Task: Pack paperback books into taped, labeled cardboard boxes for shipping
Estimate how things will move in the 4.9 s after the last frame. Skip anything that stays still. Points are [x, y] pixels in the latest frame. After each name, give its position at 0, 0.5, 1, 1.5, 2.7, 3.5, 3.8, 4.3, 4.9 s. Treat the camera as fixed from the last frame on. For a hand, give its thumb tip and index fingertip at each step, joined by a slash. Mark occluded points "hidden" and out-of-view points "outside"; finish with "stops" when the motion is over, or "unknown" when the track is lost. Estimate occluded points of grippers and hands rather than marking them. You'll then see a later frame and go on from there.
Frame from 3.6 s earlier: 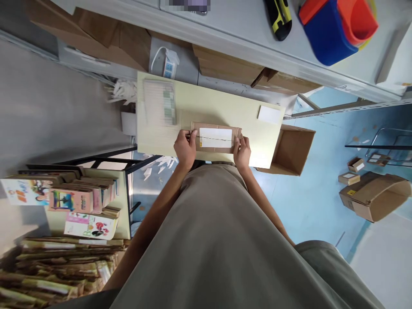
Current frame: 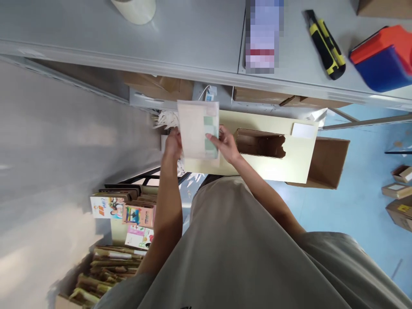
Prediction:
small brown cardboard box: [260, 143] [260, 143] [247, 145] [248, 138] [252, 141] [256, 149] [255, 148] [258, 147] [258, 144]
plastic-wrapped paperback book: [198, 130] [257, 127] [259, 138] [260, 145] [257, 143] stops
right hand: [205, 132]/[209, 130] [269, 144]/[262, 133] [275, 151]/[275, 141] [281, 151]/[277, 138] [273, 148]/[275, 138] [281, 151]/[277, 149] [280, 149]/[275, 149] [286, 146]/[279, 146] [366, 63]/[367, 62]

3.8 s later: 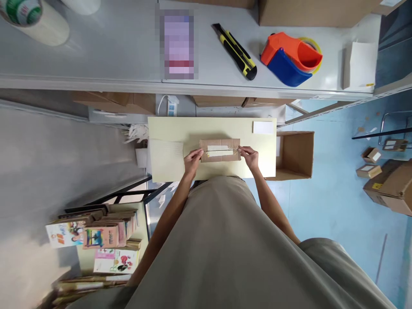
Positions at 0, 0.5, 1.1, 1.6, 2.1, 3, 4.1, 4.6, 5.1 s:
small brown cardboard box: [220, 150] [220, 149] [219, 146] [219, 146] [219, 146] [219, 146] [211, 149] stops
orange and blue tape dispenser: [292, 58] [292, 58] [289, 56] [242, 146] [229, 155] [207, 171] [202, 154] stops
left hand: [203, 149]/[202, 149] [208, 144]/[206, 145] [277, 94]/[277, 86] [241, 163]/[233, 161] [198, 156]/[204, 156] [191, 157]/[193, 160] [201, 147]/[204, 152] [209, 160]/[199, 138] [213, 161]/[202, 131]
right hand: [238, 148]/[237, 148] [243, 145]/[238, 145] [278, 64]/[283, 62] [240, 156]/[240, 153] unknown

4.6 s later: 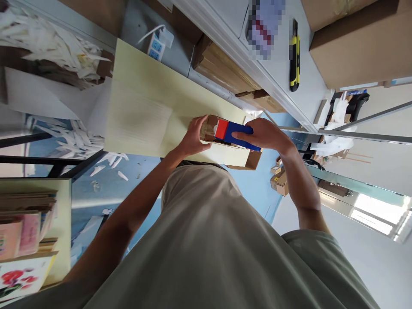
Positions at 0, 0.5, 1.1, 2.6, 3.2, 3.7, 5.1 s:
small brown cardboard box: [212, 130] [214, 130] [219, 133] [223, 140] [211, 140] [212, 140] [240, 146]
orange and blue tape dispenser: [234, 134] [237, 136] [246, 140] [264, 156] [250, 154] [245, 152] [310, 91]
left hand: [211, 142]/[207, 116] [215, 144]/[215, 110] [212, 137]/[211, 127] [209, 131]/[208, 132] [200, 132]/[198, 133] [201, 133]/[198, 133] [262, 127]/[266, 112]
right hand: [230, 134]/[247, 142] [228, 137]/[245, 145] [239, 140]/[252, 151] [257, 157]/[262, 161] [248, 156]/[247, 155] [242, 153]/[243, 153] [295, 108]/[300, 92]

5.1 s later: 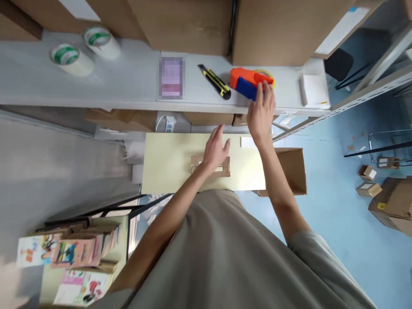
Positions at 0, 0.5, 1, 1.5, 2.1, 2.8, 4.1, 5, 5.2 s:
small brown cardboard box: [210, 166] [211, 165] [211, 168] [204, 151] [201, 156] stops
white shipping label with yellow mark: [247, 142] [247, 142] [247, 142] [247, 142] [247, 142] [247, 142] [251, 140] [266, 141] [267, 144]
left hand: [226, 140]/[223, 125] [205, 168]/[195, 168] [194, 169]/[196, 167] [186, 163]/[188, 160] [178, 170]/[181, 165] [238, 153]/[239, 149] [243, 144]/[244, 145] [257, 152]/[258, 142] [258, 152]/[260, 144]
right hand: [248, 106]/[247, 90] [221, 168]/[229, 166] [230, 166]/[229, 167] [223, 163]/[223, 160] [226, 170]/[227, 168] [258, 148]/[258, 148] [258, 142]/[257, 143] [273, 141]/[269, 145] [275, 147]/[272, 150]

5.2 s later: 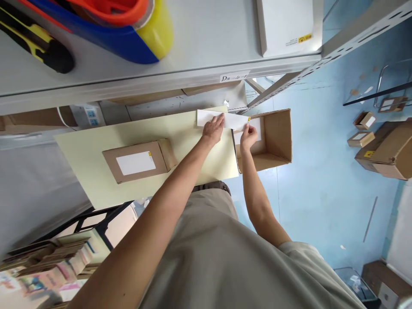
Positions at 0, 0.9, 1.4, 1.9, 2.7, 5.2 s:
white shipping label with yellow mark: [236, 121] [234, 115] [248, 125] [195, 152] [52, 218] [18, 239]
left hand: [226, 133]/[228, 120] [223, 128]/[225, 120] [220, 129]/[224, 117] [191, 170]/[194, 168] [66, 237]/[72, 233] unknown
right hand: [248, 123]/[245, 126] [244, 111]/[242, 115] [258, 125]/[255, 127] [213, 142]/[218, 151] [84, 192]/[118, 191] [46, 232]/[73, 228]

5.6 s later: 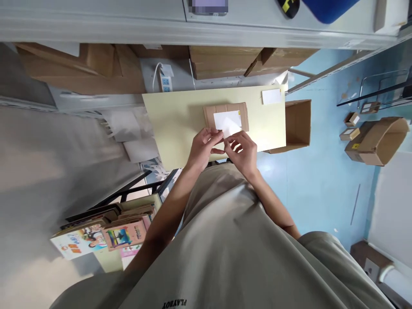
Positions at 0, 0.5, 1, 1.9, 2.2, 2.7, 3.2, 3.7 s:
white shipping label with yellow mark: [230, 128] [229, 127] [232, 128] [228, 122] [231, 121] [226, 119] stops
left hand: [226, 134]/[216, 134] [219, 127]/[211, 130] [223, 127]/[216, 129] [221, 120]/[215, 124] [222, 119]/[216, 125] [217, 119]/[215, 124] [214, 119]/[213, 122] [212, 120]/[214, 122]
right hand: [225, 139]/[224, 143] [250, 128]/[248, 133] [245, 129]/[246, 135] [240, 116]/[243, 123] [243, 119]/[244, 128] [239, 118]/[239, 124] [237, 118]/[237, 122] [231, 111]/[231, 115]

